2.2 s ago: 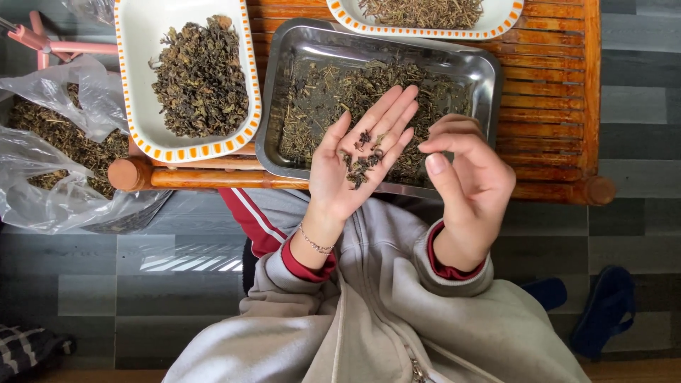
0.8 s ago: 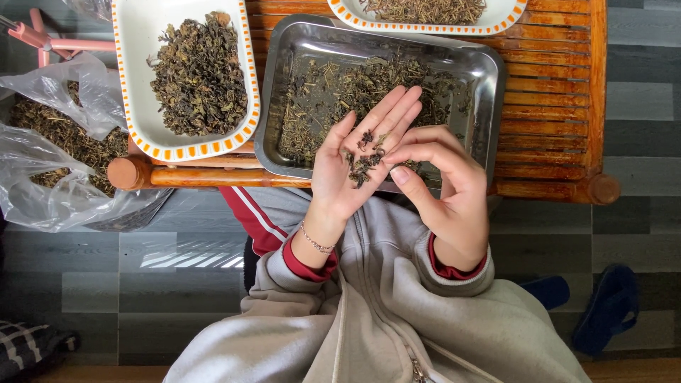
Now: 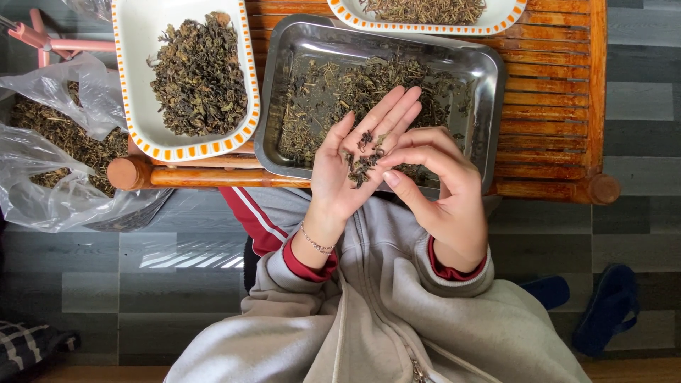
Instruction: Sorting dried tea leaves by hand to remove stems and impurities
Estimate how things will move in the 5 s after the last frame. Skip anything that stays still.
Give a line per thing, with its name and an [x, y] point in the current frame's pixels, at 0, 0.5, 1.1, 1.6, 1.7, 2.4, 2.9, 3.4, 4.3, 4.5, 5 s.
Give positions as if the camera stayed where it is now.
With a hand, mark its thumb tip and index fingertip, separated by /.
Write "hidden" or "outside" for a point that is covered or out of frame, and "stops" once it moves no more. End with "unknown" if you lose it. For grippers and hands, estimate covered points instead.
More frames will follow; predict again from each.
right hand: [387, 169]/[384, 166] [387, 170]/[383, 166] [382, 171]/[377, 167] [378, 173]/[374, 168] [378, 173]/[374, 168] [377, 173]/[373, 169] [374, 174]/[370, 170] [384, 149]/[376, 145] [376, 145]/[377, 137] [375, 155]/[378, 151] [368, 169]/[375, 166]

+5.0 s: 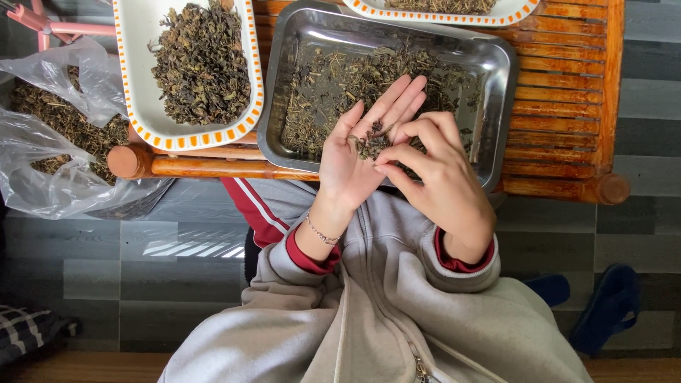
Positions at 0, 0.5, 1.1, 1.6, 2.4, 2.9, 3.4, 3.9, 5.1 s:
small bunch of dark dried tea leaves: [371, 143] [377, 146] [364, 141] [323, 123] hidden hidden hidden hidden hidden
left hand: [362, 102]/[407, 80] [374, 109]/[417, 88] [359, 108]/[398, 80] [316, 91]/[344, 58] [133, 1]/outside [240, 32]/outside [367, 129]/[374, 69] [378, 123]/[376, 70] [386, 88]/[398, 60]
right hand: [376, 163]/[384, 160] [381, 167]/[390, 167] [474, 36]/[476, 49] outside [495, 67]/[492, 68] [440, 132]/[440, 90] [403, 134]/[403, 76] [401, 127]/[397, 89] [410, 122]/[400, 107]

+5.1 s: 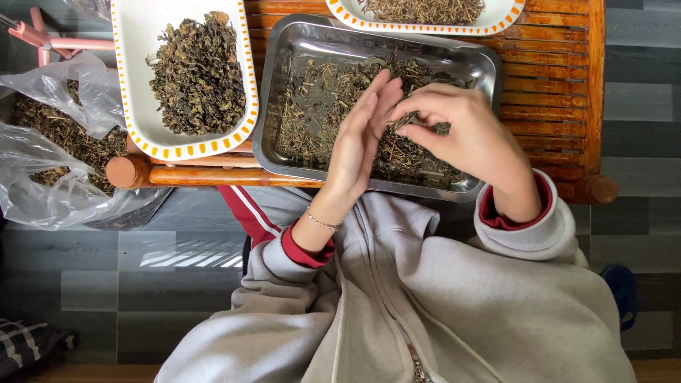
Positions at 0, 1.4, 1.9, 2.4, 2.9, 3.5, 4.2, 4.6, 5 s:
clump of dried tea leaves mixed with stems: [402, 123] [376, 136] [376, 134] [375, 151] [375, 151] [378, 141] stops
left hand: [375, 99]/[386, 72] [377, 104]/[405, 100] [372, 103]/[404, 83] [377, 110]/[402, 103] [375, 108]/[402, 107] [376, 106]/[406, 102] [374, 106]/[408, 99] [370, 106]/[409, 87] [368, 102]/[414, 91]
right hand: [398, 132]/[388, 117] [390, 139]/[381, 111] [396, 122]/[395, 115] [373, 139]/[370, 133] [368, 135]/[372, 132] [399, 97]/[401, 94] [410, 91]/[410, 89] unknown

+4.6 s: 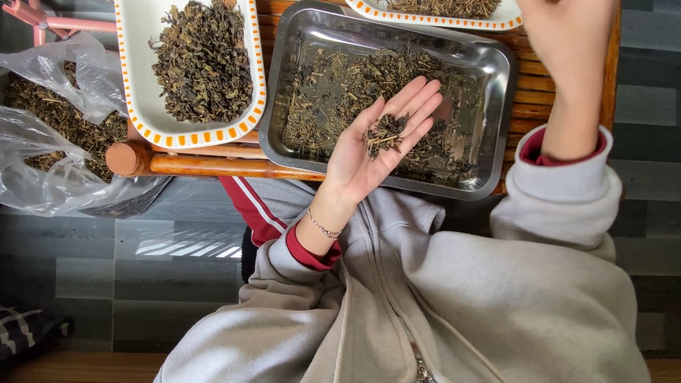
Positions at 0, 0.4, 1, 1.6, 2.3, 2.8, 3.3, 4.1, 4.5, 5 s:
left hand: [383, 99]/[423, 81] [381, 94]/[427, 85] [370, 93]/[410, 95] [368, 96]/[405, 91] [374, 94]/[419, 96] [386, 103]/[428, 85] [386, 104]/[425, 84] [386, 104]/[409, 103] [387, 108]/[411, 101] [388, 106]/[411, 97]

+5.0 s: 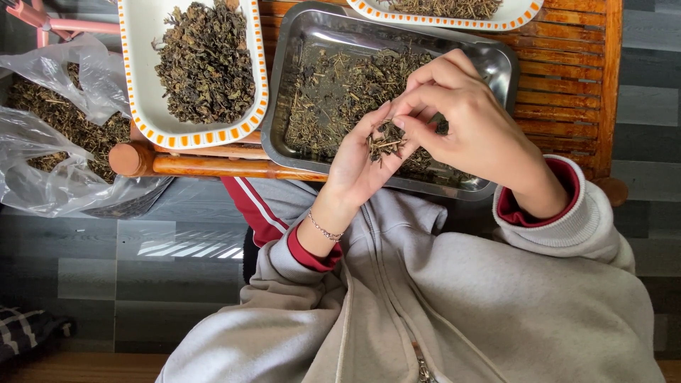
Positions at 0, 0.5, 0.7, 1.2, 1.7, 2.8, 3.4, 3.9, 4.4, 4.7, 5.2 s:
clump of dried tea leaves mixed with stems: [385, 140] [385, 137] [385, 138] [386, 141] [386, 142] [393, 148] [402, 156] [391, 145] stops
left hand: [388, 107]/[411, 98] [385, 100]/[414, 87] [394, 106]/[415, 87] [397, 111]/[415, 91] [402, 114]/[419, 92] [411, 123]/[424, 117] [422, 134]/[443, 136] [407, 119]/[425, 105] [404, 117]/[422, 103] [401, 117]/[415, 107] [401, 116]/[412, 103]
right hand: [396, 119]/[401, 116] [411, 88]/[413, 93] [409, 86]/[416, 92] [409, 91]/[410, 91] [411, 95]/[418, 94] [410, 112]/[405, 100] [410, 128]/[423, 128] unknown

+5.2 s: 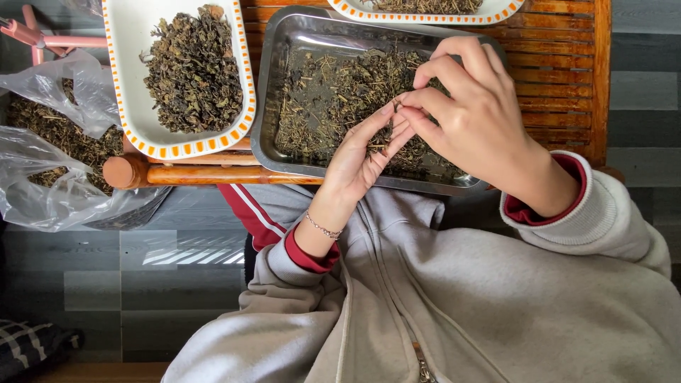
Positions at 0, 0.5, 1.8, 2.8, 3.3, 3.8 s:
left hand: [390, 111]/[401, 98] [394, 112]/[405, 98] [388, 108]/[398, 95] [389, 109]/[398, 100] [381, 105]/[397, 90] [362, 97]/[401, 75]

